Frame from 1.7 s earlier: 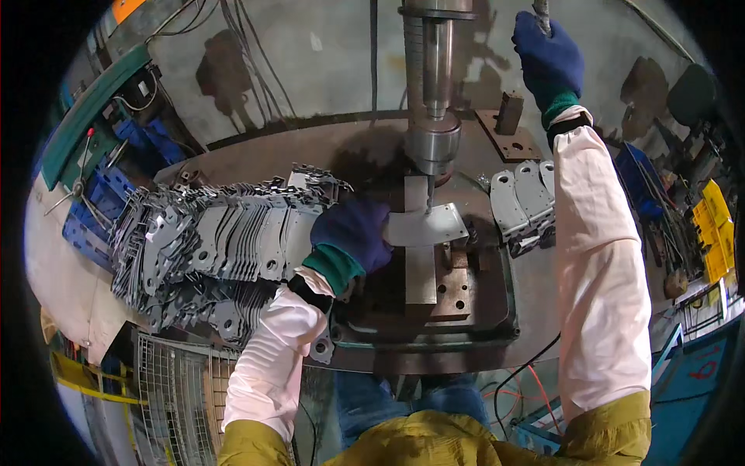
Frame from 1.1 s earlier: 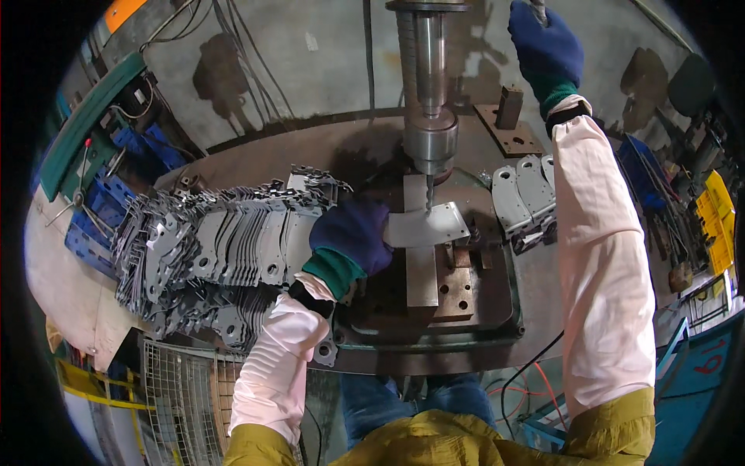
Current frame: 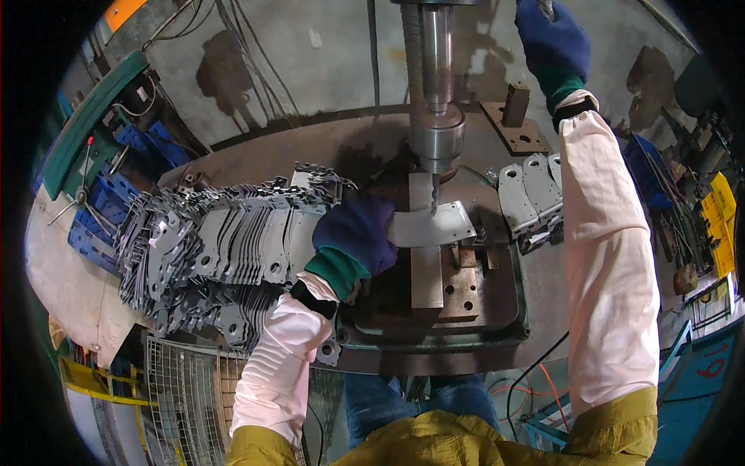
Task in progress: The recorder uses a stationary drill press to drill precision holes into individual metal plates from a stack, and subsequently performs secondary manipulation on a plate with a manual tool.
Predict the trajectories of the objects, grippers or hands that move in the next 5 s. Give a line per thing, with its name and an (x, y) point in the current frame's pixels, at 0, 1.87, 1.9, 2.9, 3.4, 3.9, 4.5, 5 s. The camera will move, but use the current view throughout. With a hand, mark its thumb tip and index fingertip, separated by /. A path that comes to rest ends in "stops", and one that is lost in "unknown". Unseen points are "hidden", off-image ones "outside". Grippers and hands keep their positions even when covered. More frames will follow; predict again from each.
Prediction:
curved gray metal plate: (412, 228) (391, 223) (391, 223) (397, 226) (393, 226) (392, 227) (394, 228) (399, 226)
wrapped drill press feed lever: (548, 12) (558, 27) (559, 26) (555, 20) (552, 17) (550, 16) (553, 18) (557, 18)
left hand: (383, 243)/(381, 216) (371, 231)/(370, 212) (371, 231)/(371, 213) (374, 234)/(377, 211) (368, 240)/(374, 202) (366, 238)/(373, 201) (368, 237)/(376, 200) (377, 229)/(380, 204)
right hand: outside/(534, 12) (528, 18)/(535, 45) (529, 18)/(534, 46) (534, 6)/(536, 24) (529, 1)/(535, 19) (529, 1)/(534, 15) outside/(535, 15) (535, 1)/(543, 16)

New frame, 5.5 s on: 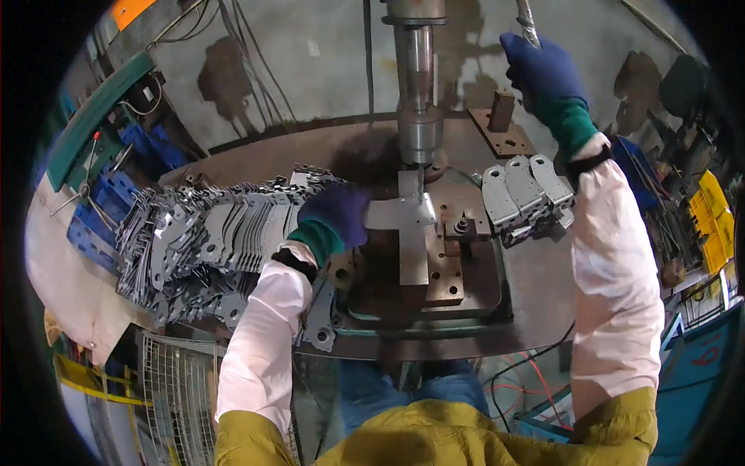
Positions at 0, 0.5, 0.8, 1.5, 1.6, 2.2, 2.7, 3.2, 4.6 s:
curved gray metal plate: (383, 214) (390, 198) (389, 198) (389, 199) (389, 199) (388, 200) (386, 200) (387, 200) (378, 196)
wrapped drill press feed lever: (533, 41) (537, 41) (534, 39) (527, 26) (528, 26) (526, 27) (525, 27) (526, 29) (535, 38)
left hand: (359, 229)/(360, 207) (362, 212)/(368, 190) (359, 206)/(367, 188) (361, 212)/(367, 188) (363, 210)/(368, 187) (361, 209)/(368, 185) (363, 208)/(368, 186) (361, 209)/(366, 188) (354, 206)/(360, 187)
right hand: (503, 36)/(511, 58) (504, 43)/(515, 61) (504, 39)/(519, 60) (502, 20)/(508, 34) (505, 17)/(510, 33) (505, 15)/(513, 29) (504, 13)/(510, 31) (501, 12)/(510, 28) (502, 39)/(513, 62)

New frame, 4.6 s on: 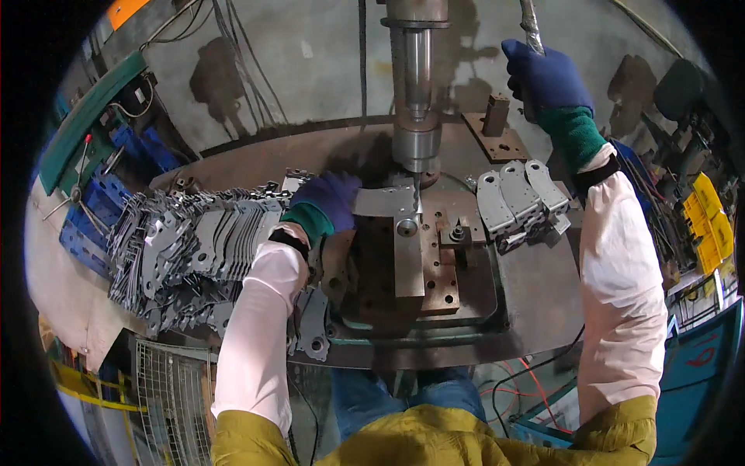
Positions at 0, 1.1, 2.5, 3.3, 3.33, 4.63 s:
curved gray metal plate: (372, 203) (372, 205) (371, 204) (370, 205) (370, 205) (353, 166)
wrapped drill press feed lever: (536, 44) (527, 35) (523, 34) (522, 35) (522, 35) (527, 41)
left hand: (349, 213)/(354, 194) (354, 221)/(354, 192) (349, 217)/(353, 192) (349, 217)/(350, 194) (349, 217)/(350, 194) (341, 196)/(337, 195)
right hand: (502, 45)/(512, 68) (494, 34)/(514, 39) (501, 18)/(506, 31) (502, 16)/(504, 33) (501, 16)/(505, 33) (494, 41)/(506, 62)

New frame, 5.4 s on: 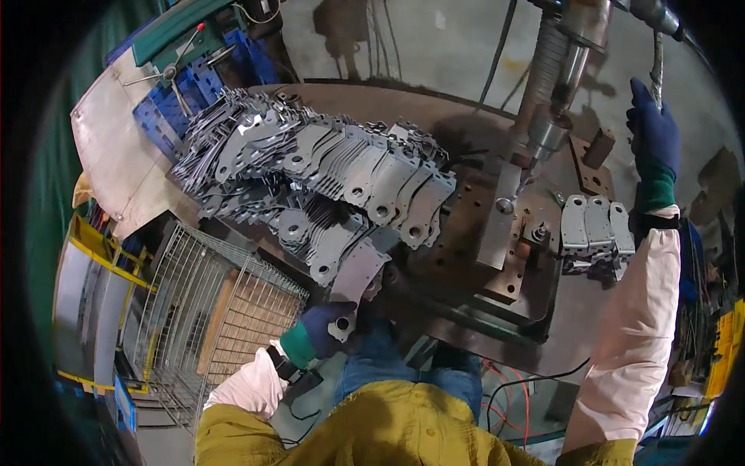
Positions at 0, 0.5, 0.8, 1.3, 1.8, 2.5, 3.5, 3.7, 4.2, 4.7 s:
curved gray metal plate: (356, 277) (360, 274) (374, 267) (373, 259) stops
curved gray metal plate: (573, 221) (573, 221) (573, 221) (576, 220) (574, 225) (485, 273) (442, 227) (434, 228) (441, 240) (473, 224)
wrapped drill press feed lever: (656, 87) (648, 92) (651, 105) (651, 105) (651, 105) (651, 105) (651, 105) (651, 105) (651, 105) (649, 99)
left hand: (351, 336)/(355, 307) (358, 312)/(363, 297) (346, 320)/(355, 311) (349, 306)/(354, 301) (393, 341)/(407, 338) (474, 350)/(498, 311) (434, 261)/(438, 241) (426, 255)/(428, 239) (425, 269)/(427, 250) (459, 259)/(462, 243)
right hand: (634, 79)/(632, 103) (637, 114)/(631, 107) (611, 223)/(616, 206) (566, 251)/(570, 213) (580, 251)/(579, 228) (503, 334)/(501, 308) (552, 307)/(570, 263) (532, 304)/(544, 257) (541, 257)/(553, 235) (656, 129)/(653, 96)

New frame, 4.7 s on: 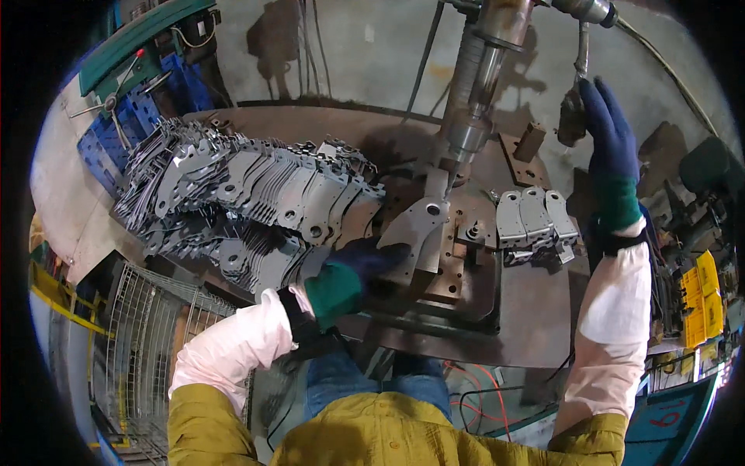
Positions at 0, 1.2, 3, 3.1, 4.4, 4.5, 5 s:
curved gray metal plate: (409, 233) (418, 237) (425, 235) (408, 236) (428, 218) stops
wrapped drill press feed lever: (577, 91) (581, 69) (581, 71) (566, 63) (584, 84) (580, 82) (576, 75)
left hand: (399, 268)/(401, 253) (426, 279)/(416, 270) (414, 269)/(413, 253) (410, 269)/(410, 252) (403, 228)/(417, 210) (398, 224)/(412, 209) (406, 222)/(411, 209)
right hand: (587, 118)/(582, 87) (559, 60)/(562, 72) (552, 53)/(553, 69) (548, 50)/(550, 67) (562, 78)/(557, 97) (555, 75)/(556, 94) (555, 69)/(558, 87)

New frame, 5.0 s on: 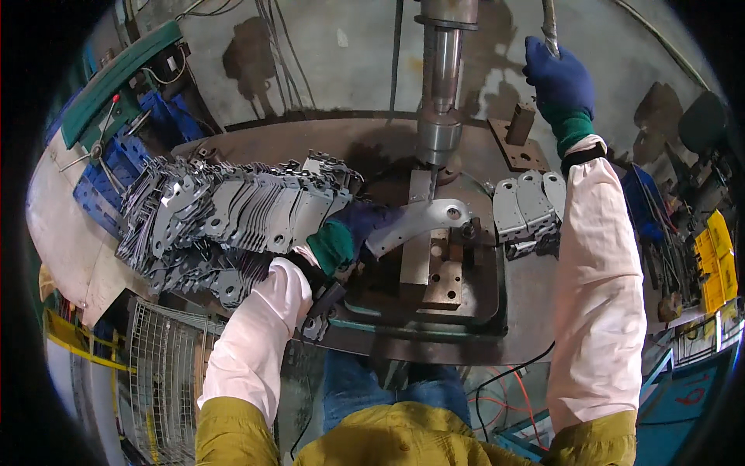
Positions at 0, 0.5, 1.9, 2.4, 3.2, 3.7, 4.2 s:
left hand: (395, 230)/(400, 216) (383, 247)/(403, 218) (369, 247)/(393, 219) (392, 228)/(396, 220) (377, 237)/(393, 218) (371, 250)/(391, 219) (390, 240)/(396, 220)
right hand: (527, 41)/(535, 61) (522, 48)/(533, 57) (533, 26)/(531, 40) (534, 27)/(535, 39) (530, 23)/(534, 36) (530, 26)/(539, 40) (524, 26)/(535, 43)

